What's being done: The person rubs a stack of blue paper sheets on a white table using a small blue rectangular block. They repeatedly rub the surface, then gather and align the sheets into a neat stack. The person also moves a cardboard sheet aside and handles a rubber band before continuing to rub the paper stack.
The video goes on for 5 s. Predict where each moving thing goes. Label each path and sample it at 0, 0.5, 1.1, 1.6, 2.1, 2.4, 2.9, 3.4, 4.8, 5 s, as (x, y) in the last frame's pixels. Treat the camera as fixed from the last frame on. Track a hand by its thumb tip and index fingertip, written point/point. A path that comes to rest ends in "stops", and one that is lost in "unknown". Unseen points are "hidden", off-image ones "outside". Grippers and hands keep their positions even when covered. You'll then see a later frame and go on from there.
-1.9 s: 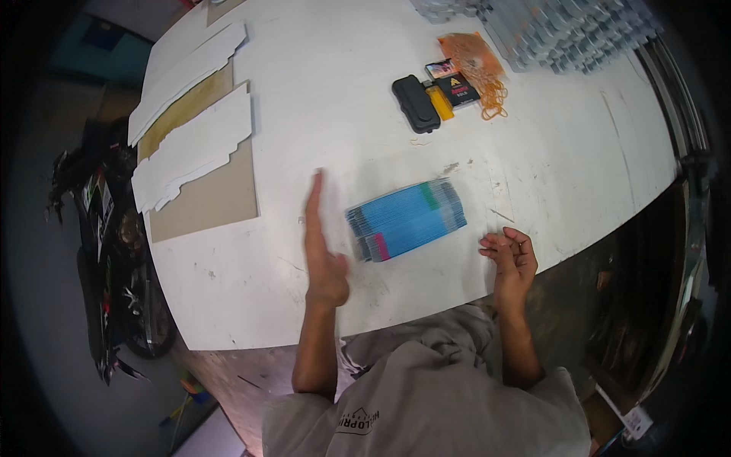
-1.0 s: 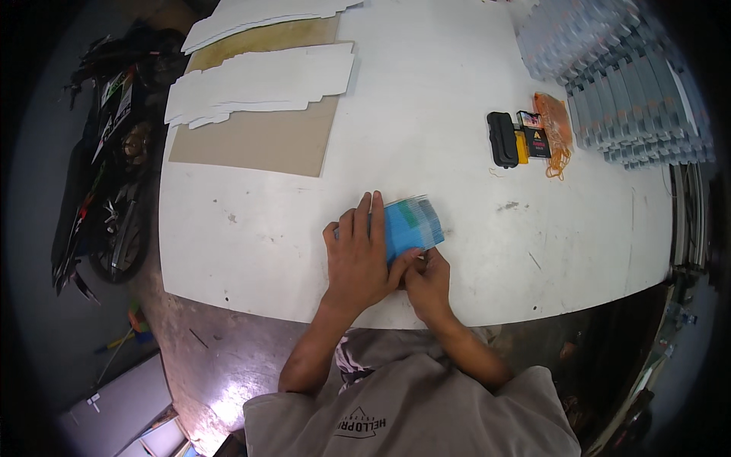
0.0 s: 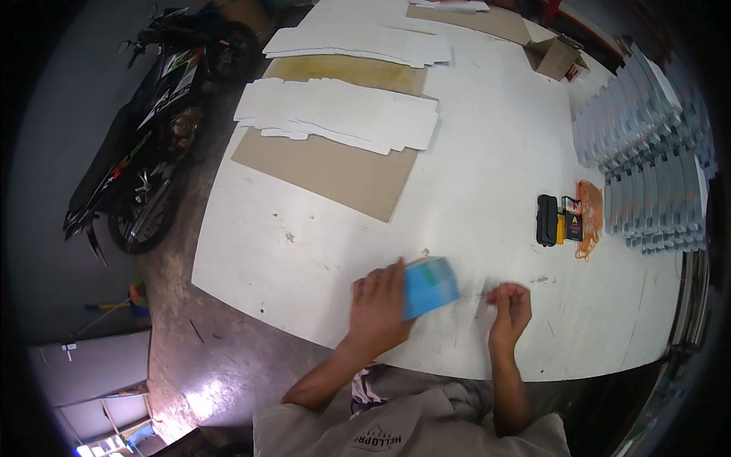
stack of folded blue cartons: (416, 291) (238, 279) (212, 263) stops
brown cardboard sheet: (328, 160) (324, 156) (340, 216) (337, 245) (351, 241) (380, 269) (506, 282) (574, 353) (608, 270) (622, 267)
pile of white carton blanks: (337, 114) (336, 113) (345, 185) (347, 206) (368, 205) (403, 239) (536, 270) (573, 373) (601, 331) (611, 338)
left hand: (416, 312)/(396, 260) (257, 288)/(213, 277) (234, 268)/(192, 261) (232, 271)/(187, 258) (304, 291)/(294, 288) (323, 284)/(319, 280) (455, 255)/(450, 240) (586, 315)/(583, 300) (629, 247)/(633, 228) (647, 240)/(652, 222)
right hand: (500, 290)/(502, 286) (356, 229)/(363, 191) (370, 324)/(373, 286) (427, 183)/(443, 162) (446, 191)/(444, 185) (485, 259)/(480, 255) (558, 351)/(551, 345) (559, 421)/(560, 413) (546, 402)/(540, 398) (545, 402)/(539, 399)

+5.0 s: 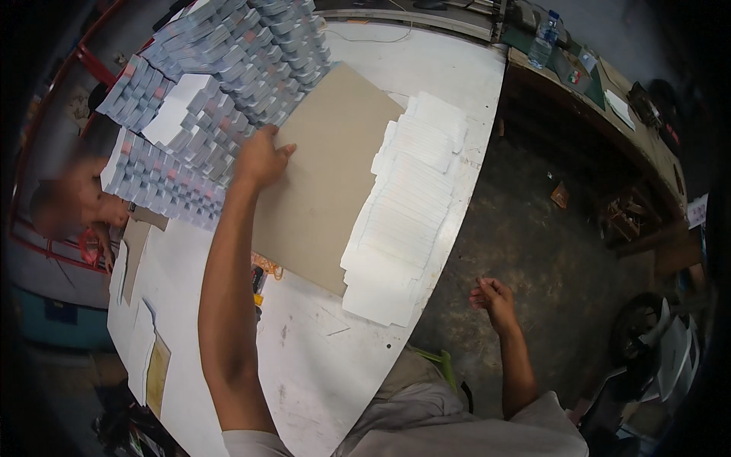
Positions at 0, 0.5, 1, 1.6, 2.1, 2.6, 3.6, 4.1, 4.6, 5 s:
brown cardboard sheet: (326, 177) (301, 157) (279, 107) (129, 57) hidden hidden hidden hidden hidden hidden
pile of white carton blanks: (405, 208) (377, 247) stops
blue and white carton blank: hidden hidden hidden hidden hidden (387, 289) (336, 366) hidden hidden hidden
blue and white carton blank: hidden hidden hidden hidden hidden hidden (354, 324) (336, 373) (335, 370) hidden
blue and white carton blank: hidden hidden hidden hidden hidden hidden hidden hidden (355, 335) (340, 364)
left hand: (289, 146)/(274, 130) (274, 128)/(258, 107) (214, 197)/(206, 177) (297, 373)/(292, 357) (308, 377)/(304, 371) (309, 372)/(305, 366) (356, 372)/(343, 348) (350, 386)/(345, 357) (354, 369)/(344, 344) (374, 380)/(354, 341)
right hand: (482, 280)/(477, 282) (490, 268)/(487, 264) (400, 307)/(381, 288) (169, 3)/(181, 7) (323, 419)/(306, 398) (384, 326)/(380, 306) (370, 336)/(356, 319) (354, 361)/(356, 335) (361, 351)/(353, 331) (382, 314)/(375, 292)

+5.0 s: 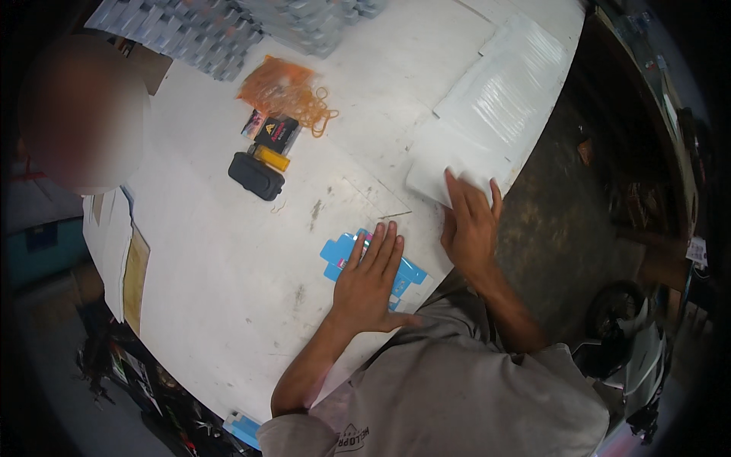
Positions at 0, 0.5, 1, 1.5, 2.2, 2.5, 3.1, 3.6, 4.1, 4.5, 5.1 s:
blue and white carton blank: (448, 183) (383, 245) (381, 265) hidden hidden hidden hidden hidden hidden hidden hidden
blue and white carton blank: hidden hidden (421, 201) (386, 256) hidden hidden hidden hidden hidden hidden hidden
blue and white carton blank: hidden hidden hidden (437, 182) (372, 258) hidden hidden hidden hidden hidden hidden
blue and white carton blank: hidden hidden hidden hidden (427, 195) (373, 253) hidden hidden hidden hidden hidden
blue and white carton blank: hidden hidden hidden hidden hidden hidden (373, 255) (365, 269) hidden hidden hidden
blue and white carton blank: hidden hidden hidden hidden hidden hidden (405, 200) (401, 200) (423, 208) (396, 237) (396, 244)
left hand: (414, 296)/(399, 240) (388, 268)/(398, 236) (397, 280)/(393, 246) (408, 272)/(404, 235) (387, 264)/(391, 230) (379, 281)/(392, 242) (386, 276)/(381, 243) (402, 283)/(385, 238) (400, 266)/(394, 229) (403, 264)/(409, 223) (412, 265)/(402, 218)
right hand: (442, 210)/(444, 178) (405, 268)/(400, 241) (431, 227)/(422, 194) (434, 223)/(434, 191) (416, 240)/(419, 204) (412, 240)/(413, 214) (395, 261)/(392, 248) (394, 230)/(400, 203) (427, 229)/(426, 194) (436, 214)/(432, 200) (446, 209)/(447, 186)

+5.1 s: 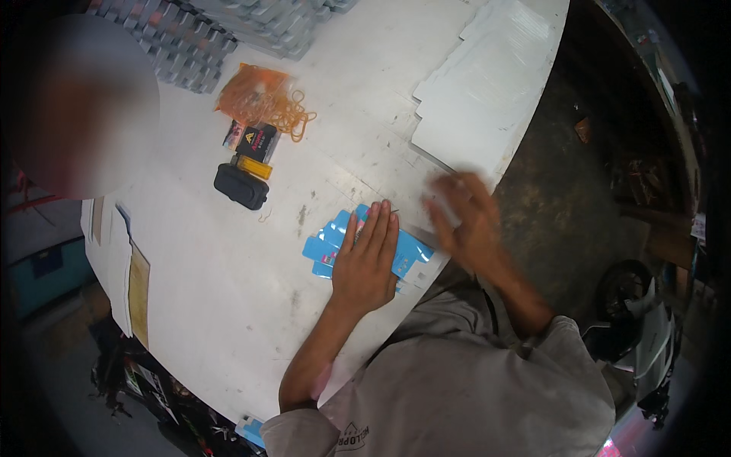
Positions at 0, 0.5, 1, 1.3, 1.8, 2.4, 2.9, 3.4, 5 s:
blue and white carton blank: hidden (398, 210) (385, 244) hidden hidden hidden hidden hidden hidden
blue and white carton blank: hidden hidden (420, 183) (383, 233) (379, 248) hidden hidden hidden hidden
blue and white carton blank: hidden hidden hidden hidden hidden (428, 190) (411, 189) (390, 232) hidden
left hand: (406, 261)/(391, 215) (399, 255)/(388, 216) (405, 257)/(399, 219) (401, 255)/(393, 215) (403, 272)/(385, 229) (404, 256)/(393, 216) (397, 248)/(387, 208) (412, 264)/(402, 216) (407, 254)/(394, 211)
right hand: (435, 202)/(433, 179) (415, 233)/(407, 205) (426, 208)/(423, 173) (409, 240)/(406, 222) (403, 253)/(431, 195) (441, 200)/(430, 184) (423, 213)/(423, 186) (435, 203)/(431, 171) (423, 216)/(416, 190)

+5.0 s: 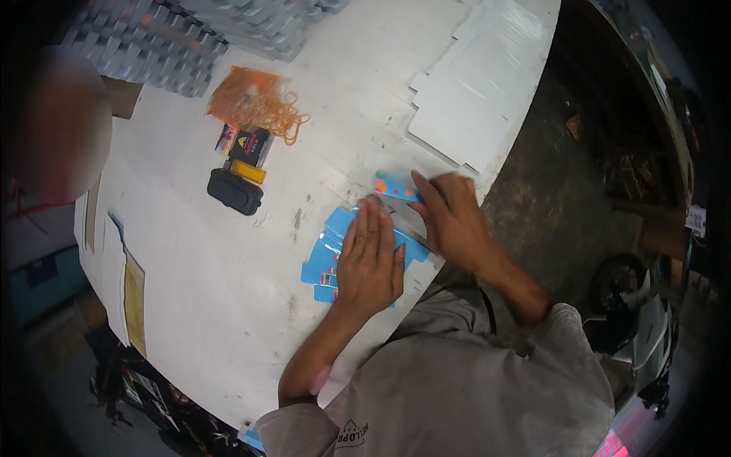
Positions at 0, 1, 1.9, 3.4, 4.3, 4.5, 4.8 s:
right hand: (419, 213)/(412, 187) (413, 215)/(410, 206) (409, 234)/(402, 221) (424, 216)/(422, 201) (414, 221)/(406, 207) (438, 174)/(438, 164) (432, 196)/(426, 184)

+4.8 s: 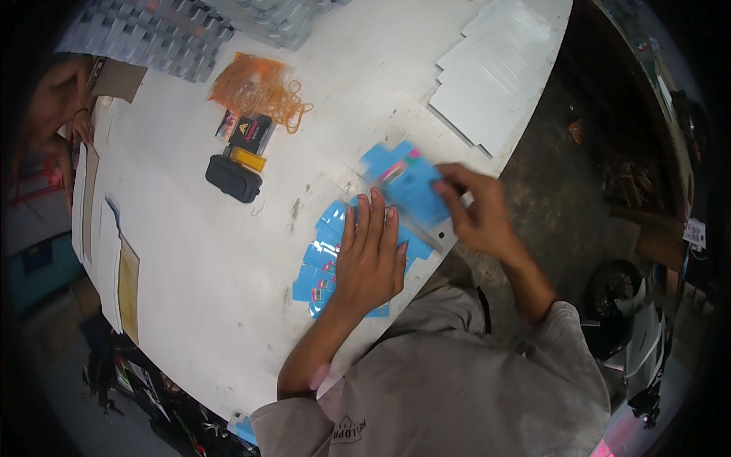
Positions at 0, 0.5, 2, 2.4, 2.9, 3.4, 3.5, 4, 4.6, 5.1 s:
blue and white carton blank: (409, 183) (398, 231) hidden hidden hidden hidden hidden hidden hidden hidden
blue and white carton blank: hidden hidden (472, 105) (390, 213) (395, 220) hidden hidden hidden hidden hidden
blue and white carton blank: hidden hidden hidden hidden (480, 105) (423, 170) (411, 172) (405, 228) hidden hidden
blue and white carton blank: hidden hidden hidden hidden hidden hidden hidden (480, 100) (399, 221) (387, 223)
left hand: (393, 249)/(398, 204) (410, 252)/(401, 199) (417, 248)/(406, 200) (405, 243)/(403, 200) (402, 251)/(400, 204) (419, 248)/(401, 216) (414, 245)/(404, 212) (396, 257)/(402, 201) (409, 247)/(402, 203) (435, 271)/(400, 201)
right hand: (434, 194)/(429, 182) (465, 142)/(464, 117) (468, 138)/(470, 108) (417, 207)/(415, 199) (460, 138)/(466, 126) (441, 177)/(438, 150) (430, 185)/(425, 161) (455, 152)/(457, 145) (424, 231)/(424, 222) (425, 230)/(422, 208)

